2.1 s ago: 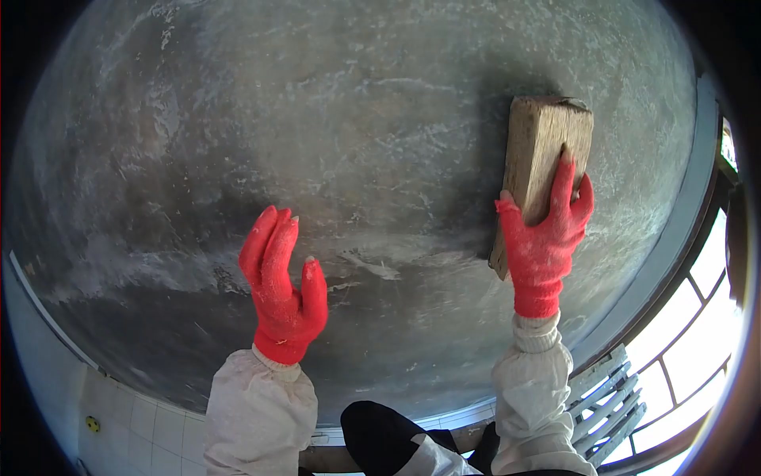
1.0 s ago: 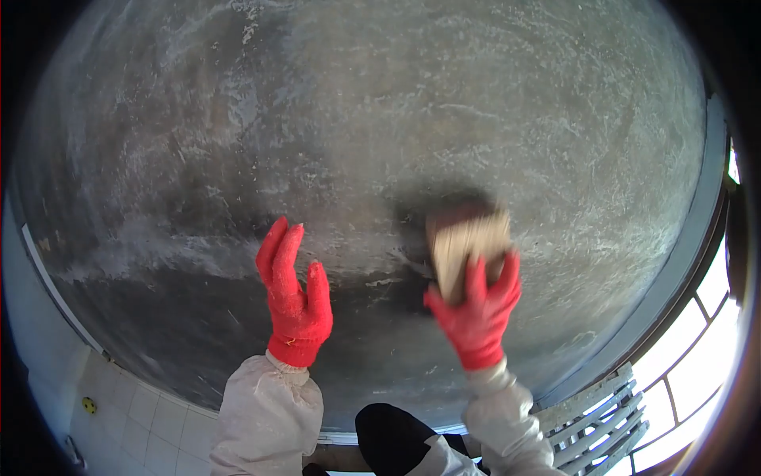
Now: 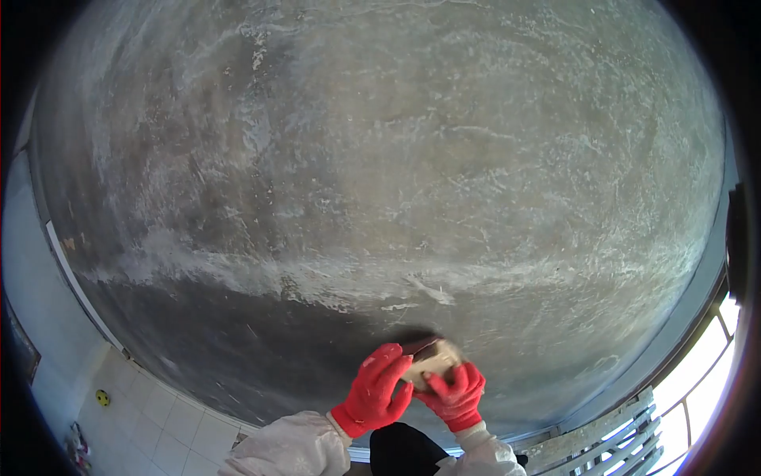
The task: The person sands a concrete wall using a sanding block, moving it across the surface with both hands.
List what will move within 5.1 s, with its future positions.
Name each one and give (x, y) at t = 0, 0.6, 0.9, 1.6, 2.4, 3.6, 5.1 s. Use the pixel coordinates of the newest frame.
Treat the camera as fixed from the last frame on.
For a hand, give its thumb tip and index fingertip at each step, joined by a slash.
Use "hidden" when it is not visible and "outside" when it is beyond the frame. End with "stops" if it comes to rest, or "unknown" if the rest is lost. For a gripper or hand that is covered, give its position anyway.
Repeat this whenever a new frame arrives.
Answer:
wooden sanding block: (430, 362) (431, 310) (430, 306) (384, 322) (343, 273) (304, 300) (236, 274)
left hand: (407, 382)/(405, 353) (454, 365)/(416, 336) (443, 331)/(399, 319) (400, 348)/(362, 330) (370, 309)/(323, 283) (335, 330)/(286, 310) (266, 303)/(220, 280)
right hand: (414, 384)/(425, 368) (425, 354)/(435, 316) (447, 375)/(451, 345) (470, 345)/(494, 316) (449, 362)/(474, 328) (432, 378)/(444, 350) (368, 312)/(387, 282)

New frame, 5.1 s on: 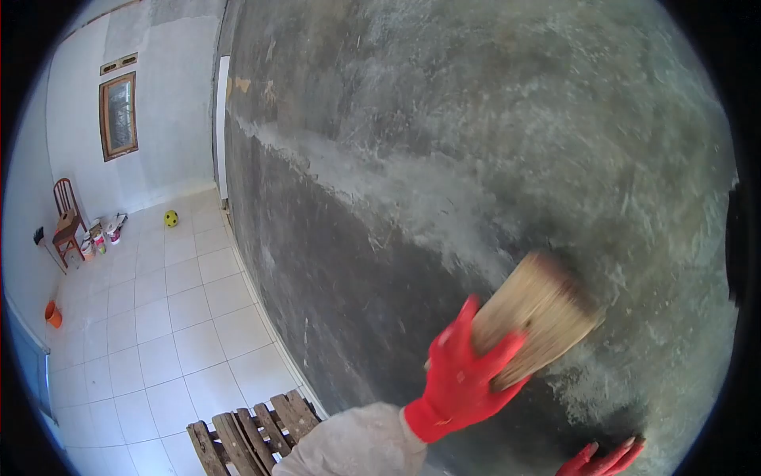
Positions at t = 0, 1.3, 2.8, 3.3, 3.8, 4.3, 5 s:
wooden sanding block: (529, 321) (506, 268) (422, 209) (435, 145) (369, 235) (340, 269) (331, 281)
left hand: (522, 368)/(522, 325) (500, 323)/(489, 259) (435, 265)/(405, 203) (441, 214)/(412, 135) (388, 268)/(352, 217) (360, 295)/(328, 250) (349, 303)/(317, 265)
right hand: (594, 442)/(633, 434) (582, 435)/(614, 427) (548, 414)/(570, 401) (548, 413)/(568, 402) stops

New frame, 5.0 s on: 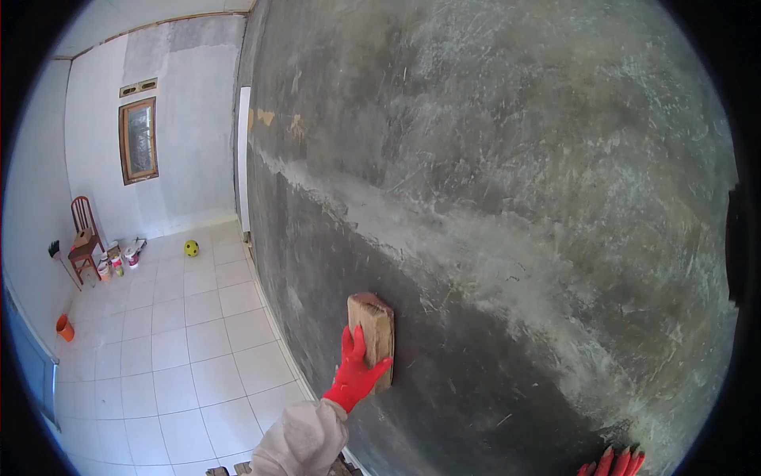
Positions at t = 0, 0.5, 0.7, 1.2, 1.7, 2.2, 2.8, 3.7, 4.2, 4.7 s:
wooden sanding block: (371, 337) (379, 193) (353, 319) (390, 125) (354, 272) (352, 315) (404, 225) (361, 303) (406, 167) (425, 166)
left hand: (390, 358)/(357, 320) (393, 219)/(357, 168) (368, 331)/(337, 299) (404, 138)/(365, 89) (371, 278)/(338, 242) (367, 320)/(338, 287) (417, 252)/(387, 194) (373, 311)/(346, 275) (421, 187)/(387, 125) (439, 187)/(405, 122)

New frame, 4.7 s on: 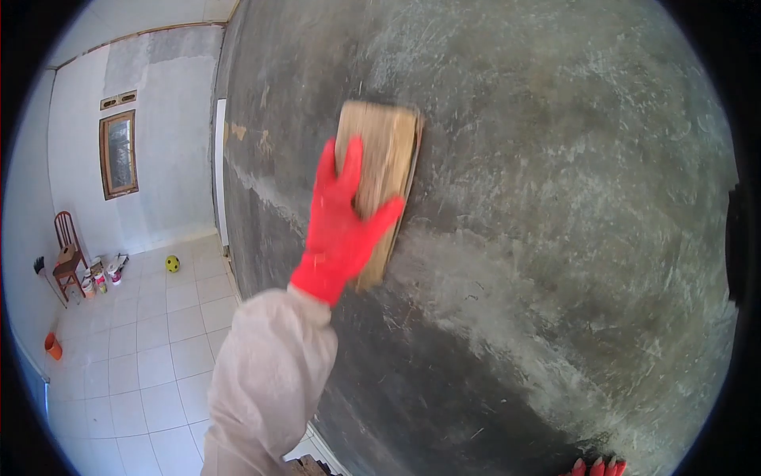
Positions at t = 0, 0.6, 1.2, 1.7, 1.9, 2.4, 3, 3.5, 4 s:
wooden sanding block: (378, 184) (372, 293) (358, 353) (356, 257) (382, 397) (441, 320) (495, 294) (561, 378) (487, 461)
left hand: (395, 205)/(356, 140) (389, 313)/(353, 266) (375, 364)/(342, 329) (377, 274)/(340, 221) (398, 412)/(372, 380) (450, 358)/(427, 312) (509, 323)/(490, 254) (551, 415)/(567, 379) (499, 469)/(493, 453)
right hand: (562, 474)/(581, 461) outside/(580, 463) outside/(580, 466) (564, 475)/(580, 464) (563, 475)/(579, 462) (567, 473)/(582, 460) outside/(582, 464) outside unknown

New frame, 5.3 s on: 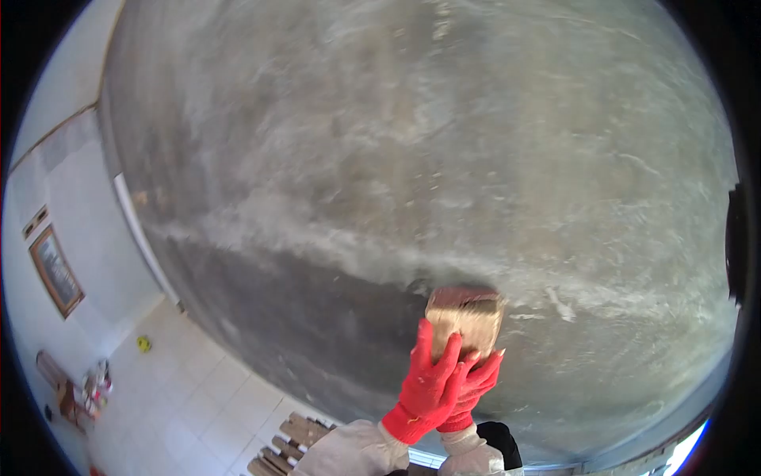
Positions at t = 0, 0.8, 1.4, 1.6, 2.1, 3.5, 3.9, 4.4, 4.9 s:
wooden sanding block: (463, 326) (648, 263) (689, 271) (609, 378) (679, 269) (675, 353) (710, 324) (653, 394) (667, 364)
left hand: (463, 368)/(454, 332) (512, 385)/(514, 344) (537, 385)/(541, 344) (546, 387)/(544, 344) (537, 390)/(541, 348) (531, 386)/(531, 348) (521, 385)/(518, 347) stops
right hand: (452, 352)/(485, 348) (597, 312)/(659, 277) (646, 312)/(696, 284) (576, 390)/(617, 384) (643, 312)/(690, 277) (647, 364)/(680, 358) (697, 327)/(722, 318) (648, 389)/(669, 390) (641, 369)/(675, 366)

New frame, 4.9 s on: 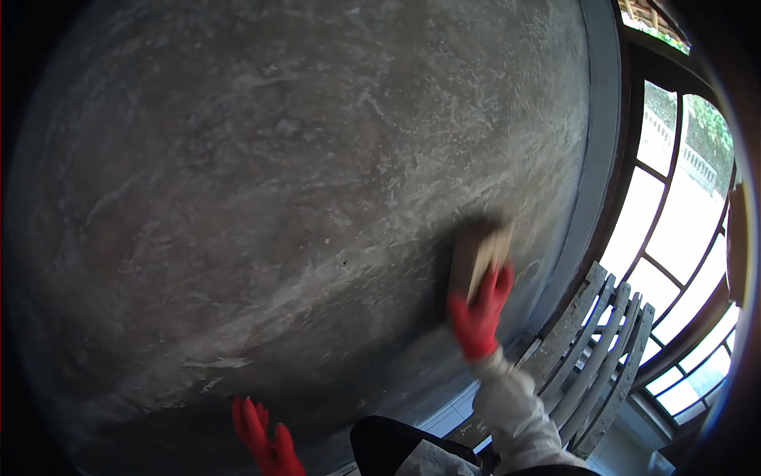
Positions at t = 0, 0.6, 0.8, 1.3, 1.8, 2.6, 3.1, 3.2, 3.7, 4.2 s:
wooden sanding block: (480, 264) (396, 229) (402, 353) (370, 323) (284, 249) (270, 393) (165, 368) (226, 396) (127, 377) (103, 370)
left hand: (279, 426)/(246, 400) (276, 432)/(246, 406) (267, 436)/(239, 409) (257, 448)/(247, 422) (249, 450)/(229, 427) (238, 459)/(205, 439) (267, 441)/(209, 428) (284, 430)/(237, 416) (179, 395)/(117, 399) (153, 391)/(93, 383)
right hand: (447, 293)/(494, 259) (370, 298)/(410, 241) (387, 378)/(409, 357) (350, 362)/(369, 338) (275, 317)/(269, 251) (274, 417)/(263, 412) (188, 412)/(156, 378) (238, 432)/(213, 414) (245, 444)/(214, 427) (276, 445)/(253, 427)

